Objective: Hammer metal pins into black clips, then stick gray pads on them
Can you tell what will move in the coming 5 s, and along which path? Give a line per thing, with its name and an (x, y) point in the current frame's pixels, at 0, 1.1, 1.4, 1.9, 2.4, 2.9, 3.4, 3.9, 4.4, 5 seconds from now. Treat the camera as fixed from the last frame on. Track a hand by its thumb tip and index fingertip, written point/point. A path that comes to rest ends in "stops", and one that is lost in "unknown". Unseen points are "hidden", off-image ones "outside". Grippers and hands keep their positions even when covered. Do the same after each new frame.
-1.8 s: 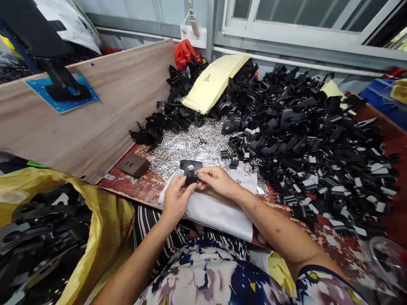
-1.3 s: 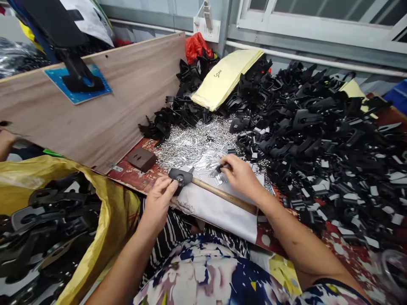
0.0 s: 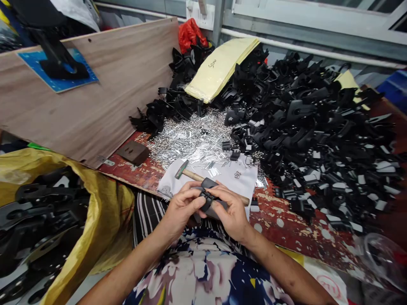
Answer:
wooden-handled hammer: (209, 183) (209, 183) (209, 183) (209, 183) (209, 183) (209, 183) (209, 183) (216, 185) (212, 197) (211, 187)
black clip plate with hole: (207, 191) (215, 194) (219, 198) (209, 195) (199, 192) (194, 193) (177, 216) (181, 204) (179, 205) (187, 200)
small black clip lever: (207, 197) (209, 199) (212, 203) (200, 201) hidden hidden hidden hidden hidden hidden
thin metal pin: hidden hidden hidden (260, 183) (195, 201) hidden hidden hidden hidden hidden
left hand: (207, 199)/(210, 201) (212, 198)/(203, 207) (213, 201)/(205, 209) (200, 195)/(199, 202) (194, 191)/(196, 197) (191, 192)/(191, 200) (182, 217)/(173, 207) (175, 190)/(183, 196) (172, 191)/(180, 199) (178, 185)/(185, 184)
right hand: (211, 201)/(201, 192) (249, 191)/(243, 191) (259, 188)/(260, 192) (265, 183)/(264, 184) (205, 200)/(195, 200) (194, 206)/(191, 211) (190, 212)/(186, 212) (232, 199)/(224, 185) (231, 213)/(220, 197) (192, 216)/(185, 209)

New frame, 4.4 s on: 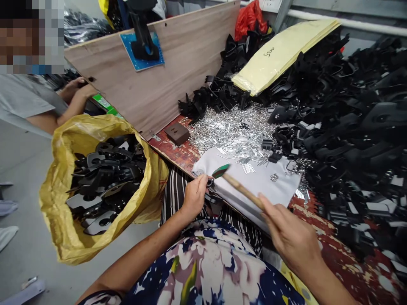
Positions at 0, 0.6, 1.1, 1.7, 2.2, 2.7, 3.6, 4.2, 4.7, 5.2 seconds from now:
wooden-handled hammer: (247, 192) (245, 183) stops
black clip plate with hole: (211, 191) (223, 188) hidden hidden hidden hidden hidden hidden hidden hidden
black clip plate with hole: hidden hidden hidden (250, 96) (242, 179) (247, 183) (250, 180) (251, 182) (245, 182) (224, 180)
small black clip lever: hidden hidden hidden hidden hidden (292, 163) (248, 184) (247, 188) (233, 186) (220, 185)
left hand: (207, 176)/(211, 186) (219, 171)/(222, 172) (224, 172)/(222, 175) (222, 171)/(221, 176) (235, 172)/(237, 175) (245, 185)/(239, 191) (252, 185)/(249, 187) (253, 190)/(247, 191) (247, 187)/(235, 196) (223, 183)/(216, 190)
right hand: (266, 215)/(259, 195) (226, 204)/(220, 195) (285, 110)/(281, 107) (251, 103)/(251, 103) (268, 162)/(263, 158) (287, 162)/(281, 160) (252, 188)/(244, 178) (295, 174)/(288, 175) (256, 191)/(245, 184) (236, 162)/(231, 163)

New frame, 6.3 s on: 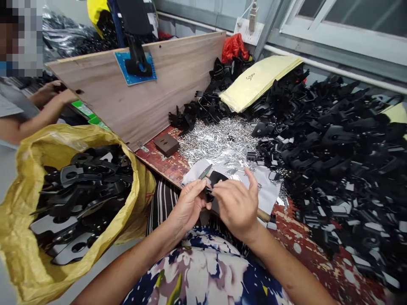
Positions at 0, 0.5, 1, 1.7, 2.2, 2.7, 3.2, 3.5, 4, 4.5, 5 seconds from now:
black clip plate with hole: (215, 182) (205, 193) (200, 203) (198, 202) (235, 171) hidden hidden hidden hidden hidden hidden
black clip plate with hole: hidden hidden hidden hidden hidden (181, 128) (225, 128) (224, 168) (218, 185) (224, 188) (223, 190)
left hand: (208, 182)/(209, 187) (209, 201)/(197, 190) (198, 188)/(201, 196) (193, 186)/(195, 194) (204, 178)/(206, 178) (205, 181)/(205, 185) (204, 181)/(204, 185) (204, 165)/(213, 169) (213, 180)/(213, 186) (222, 189)/(221, 193) (220, 190)/(219, 194)
right hand: (216, 192)/(210, 194) (216, 197)/(211, 199) (247, 205)/(242, 193) (236, 207)/(229, 192) (245, 175)/(244, 181) (192, 131)/(186, 133) (228, 133)/(224, 133) (234, 166)/(229, 169) (254, 157)/(246, 158) (254, 160)/(244, 157) (256, 159)/(247, 152)

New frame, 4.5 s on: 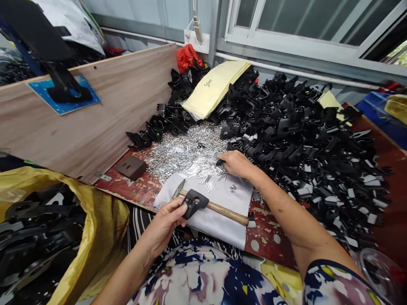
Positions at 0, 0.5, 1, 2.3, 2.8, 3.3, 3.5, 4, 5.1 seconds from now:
black clip plate with hole: (194, 202) (194, 205) (190, 201) (199, 200) (197, 204) (190, 197) (192, 193) (199, 198) (187, 200)
small black clip lever: (219, 163) (222, 160) (225, 160) (199, 202) (197, 209) (188, 207) (193, 204) hidden (178, 207)
small metal spring: hidden hidden hidden hidden hidden (220, 180) (225, 180) (206, 210) hidden
left hand: (190, 205)/(192, 208) (189, 207)/(191, 209) (186, 206)/(187, 207) (199, 207)/(201, 209) (198, 211)/(199, 215) (193, 210)/(194, 210) (197, 209)/(197, 206) (206, 215)/(202, 221) (176, 198)/(182, 205)
right hand: (226, 163)/(216, 162) (227, 162)/(217, 157) (225, 163)/(226, 162) (205, 201)/(195, 197) (203, 214)/(193, 206) (220, 182)/(219, 184) (224, 180)/(226, 182) (207, 211)/(210, 214) (214, 192)/(204, 189)

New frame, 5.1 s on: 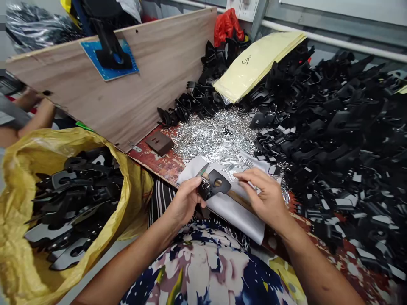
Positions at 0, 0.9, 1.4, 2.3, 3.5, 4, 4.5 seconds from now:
wooden-handled hammer: (233, 194) (233, 194) (224, 187) (227, 202) (219, 185) stops
black clip plate with hole: (214, 184) (221, 177) (189, 198) (195, 208) hidden hidden hidden
right hand: (243, 182)/(233, 177) (211, 189)/(202, 196) (221, 200)/(233, 193) (244, 215)/(232, 198) (225, 123)/(223, 122) (188, 87)/(194, 82) (196, 118)/(202, 116)

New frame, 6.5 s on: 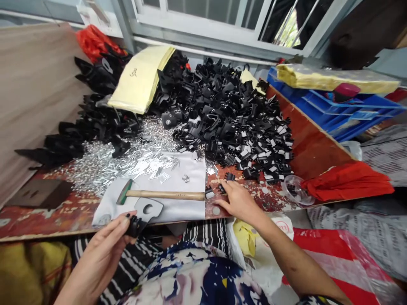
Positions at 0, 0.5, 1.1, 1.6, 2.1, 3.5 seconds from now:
black clip plate with hole: (145, 213) (166, 215) (169, 217) (175, 202) (160, 207) (114, 220)
small black clip lever: (221, 188) (227, 177) (217, 179) (179, 198) (159, 212) (105, 233)
left hand: (131, 221)/(135, 213) (160, 219)/(161, 221) (160, 221)/(160, 226) (173, 210)/(175, 210) (158, 213)/(164, 213) (114, 227)/(105, 244)
right hand: (218, 196)/(220, 183) (229, 179)/(222, 176) (216, 181)/(216, 177) (188, 195)/(178, 194) (167, 214)/(153, 208) (129, 188)/(131, 184)

